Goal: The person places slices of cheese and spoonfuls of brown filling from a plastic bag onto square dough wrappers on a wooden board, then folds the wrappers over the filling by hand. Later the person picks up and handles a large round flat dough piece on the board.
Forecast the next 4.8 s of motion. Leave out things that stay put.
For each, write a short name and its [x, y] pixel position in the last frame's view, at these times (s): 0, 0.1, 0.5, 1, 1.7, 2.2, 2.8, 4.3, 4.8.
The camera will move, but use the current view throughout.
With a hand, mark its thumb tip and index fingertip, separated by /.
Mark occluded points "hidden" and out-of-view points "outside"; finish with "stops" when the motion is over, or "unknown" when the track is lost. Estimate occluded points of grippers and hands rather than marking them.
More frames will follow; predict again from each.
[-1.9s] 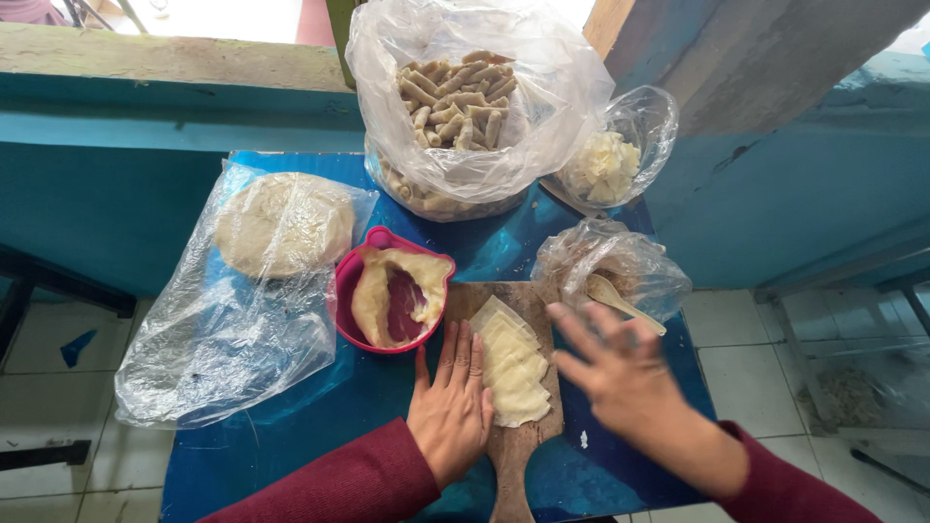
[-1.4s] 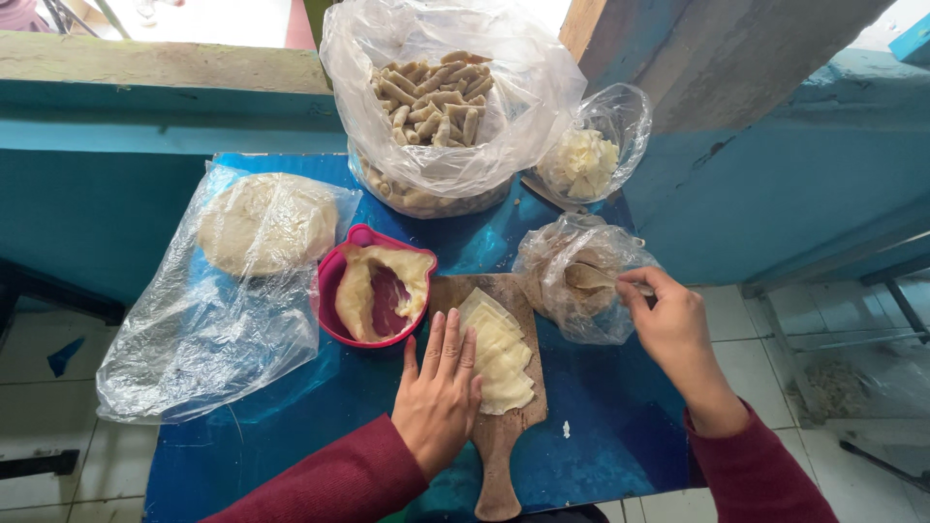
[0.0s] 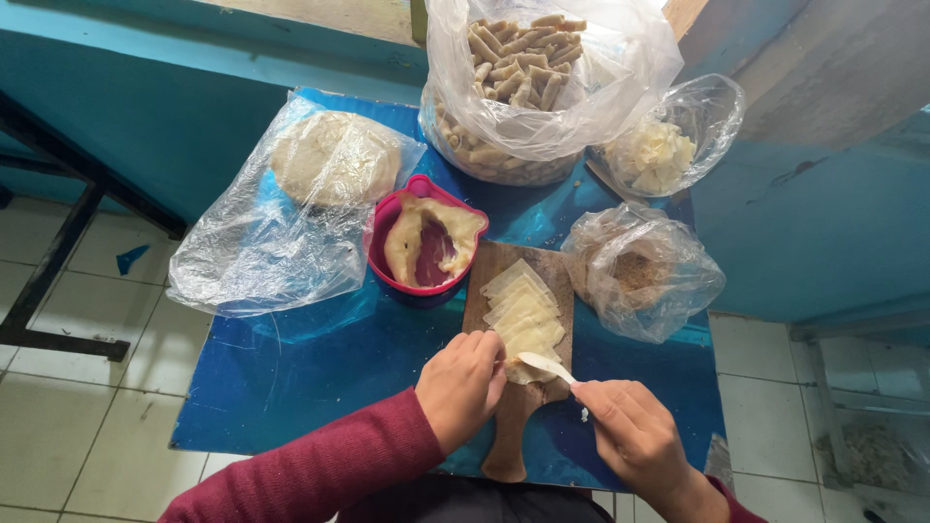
cream plastic spoon: [545, 365] [543, 366] [662, 281] [631, 307] stops
left hand: [502, 370]/[497, 359] [501, 368]/[498, 355] [509, 366]/[519, 336] [519, 380]/[534, 342] [511, 386]/[510, 364] [514, 394]/[527, 382] [519, 379]/[521, 370] [510, 386]/[513, 377] [510, 389]/[519, 376]
right hand: [596, 406]/[579, 383] [593, 409]/[578, 386] [677, 314]/[691, 306] [556, 387]/[571, 382] [545, 388]/[563, 377] [561, 388]/[562, 369] [549, 378]/[551, 370] [540, 383]/[539, 373] [543, 385]/[540, 371]

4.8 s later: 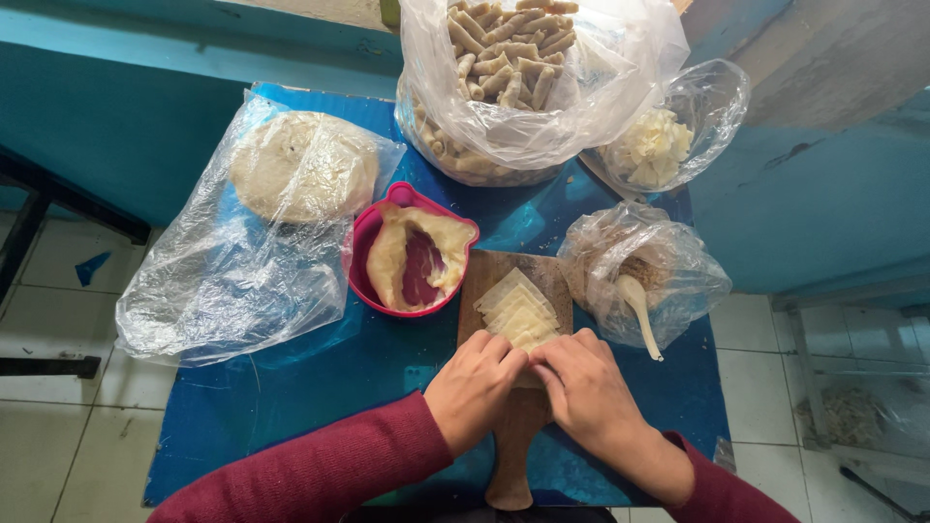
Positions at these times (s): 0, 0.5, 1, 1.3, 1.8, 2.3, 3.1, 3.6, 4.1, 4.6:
cream plastic spoon: [639, 308] [639, 308] [639, 308] [639, 308] [639, 308] [639, 308] [645, 261] [664, 277] [659, 286] [649, 264]
square dough wrapper: [529, 362] [529, 357] [528, 354] [528, 344] [529, 329] [551, 340] hidden hidden hidden hidden
left hand: [506, 382]/[515, 368] [502, 379]/[510, 364] [505, 372]/[510, 357] [508, 367]/[513, 342] [505, 353]/[507, 320] [540, 350]/[545, 334] [514, 162]/[497, 140] [498, 357]/[480, 341] [500, 361]/[489, 346] [505, 363]/[498, 343]
right hand: [540, 376]/[536, 362] [540, 363]/[540, 356] [537, 360]/[536, 352] [539, 365]/[530, 342] [552, 331]/[553, 302] [571, 334]/[572, 304] [662, 274]/[662, 263] [719, 273]/[704, 272] [723, 288]/[707, 284] [670, 269]/[669, 262]

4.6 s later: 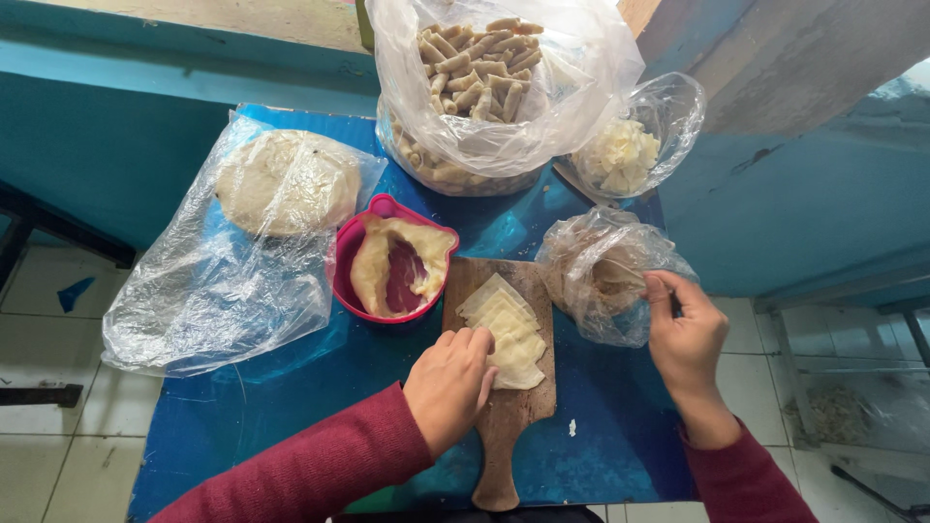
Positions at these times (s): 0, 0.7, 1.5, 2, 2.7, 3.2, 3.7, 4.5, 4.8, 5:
cream plastic spoon: [628, 273] [636, 317] [534, 372] [633, 305] [627, 320] stops
left hand: [493, 373]/[486, 354] [492, 377]/[495, 348] [495, 376]/[500, 336] [508, 371]/[513, 335] [505, 377]/[517, 341] [507, 381]/[521, 355] [501, 391]/[512, 375] [502, 385]/[502, 377] [504, 377]/[497, 369] [504, 370]/[498, 363]
right hand: [650, 277]/[649, 271] [699, 318]/[683, 314] [573, 403]/[573, 392] [647, 344]/[643, 317] [538, 389]/[553, 381] [542, 379]/[542, 362] [526, 383]/[536, 360] [529, 391]/[528, 372] [517, 372]/[525, 370] [516, 369]/[530, 371]

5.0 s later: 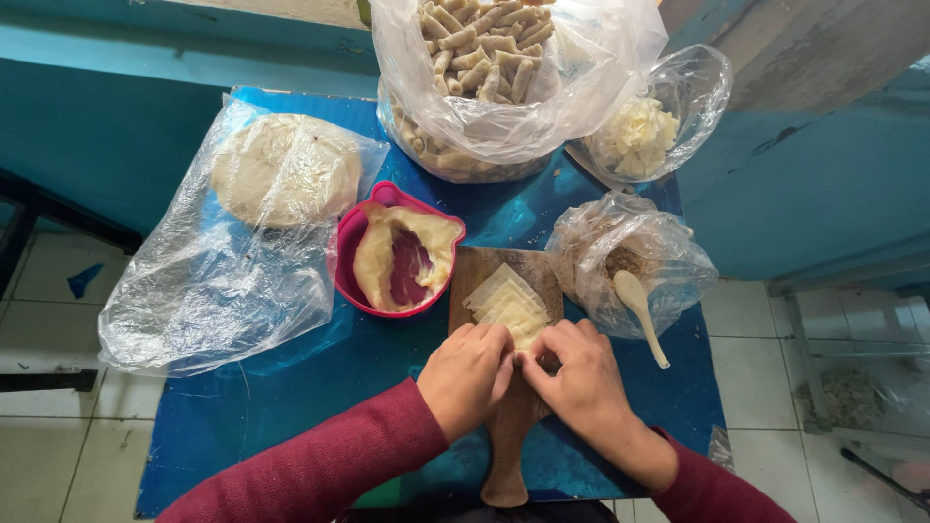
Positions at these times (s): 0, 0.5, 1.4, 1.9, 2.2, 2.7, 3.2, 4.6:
square dough wrapper: [522, 349] [515, 351] [524, 350] [521, 346] [523, 344] [522, 340] [519, 338] [522, 309]
left hand: [511, 360]/[505, 353] [501, 355]/[504, 347] [497, 371]/[509, 358] [502, 350]/[507, 342] [496, 358]/[508, 345] [495, 356]/[505, 342] [492, 355]/[500, 343] [496, 341]/[504, 294]
right hand: [523, 359]/[538, 360] [527, 358]/[517, 344] [535, 372]/[527, 353] [530, 352]/[536, 345] [539, 353]/[527, 341] [530, 346]/[532, 335] [528, 349]/[523, 339] [542, 318]/[545, 294]

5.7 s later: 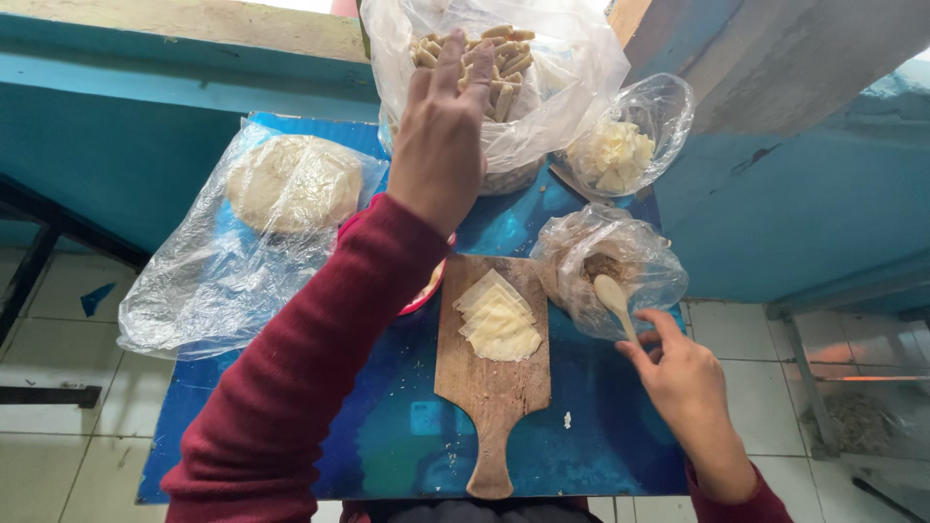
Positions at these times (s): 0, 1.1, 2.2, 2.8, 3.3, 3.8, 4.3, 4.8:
cream plastic spoon: [620, 311] [633, 269] [528, 336] [661, 287] [628, 294] stops
left hand: [459, 115]/[484, 31] [491, 350]/[474, 338] [486, 347]/[477, 338] [478, 358]/[486, 344] [499, 352]/[500, 329] [504, 353]/[507, 324] [492, 355]/[501, 330] [495, 366]/[507, 347]
right hand: [623, 346]/[643, 318] [659, 267]/[660, 266] [572, 370]/[557, 343] [683, 309]/[689, 305] [541, 353]/[550, 343] [536, 352]/[543, 341] [523, 346]/[526, 329] [522, 354]/[525, 338]

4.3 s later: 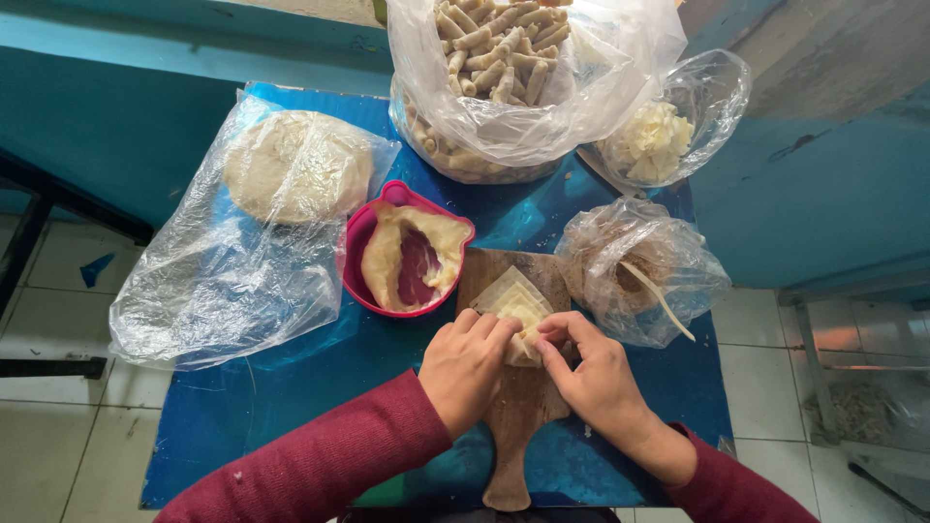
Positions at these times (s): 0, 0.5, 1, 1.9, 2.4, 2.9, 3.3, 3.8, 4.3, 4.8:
square dough wrapper: [526, 344] [529, 343] [530, 337] [530, 332] [528, 327] [531, 331] [535, 319] [525, 334] [528, 332] [530, 328]
left hand: [507, 352]/[518, 326] [510, 364]/[523, 345] [515, 371]/[515, 348] [514, 334]/[509, 333] [511, 328]/[510, 328] [524, 335]/[515, 329] [523, 336]/[518, 325] [519, 338]/[512, 325] [501, 345]/[513, 334] [503, 346]/[515, 333]

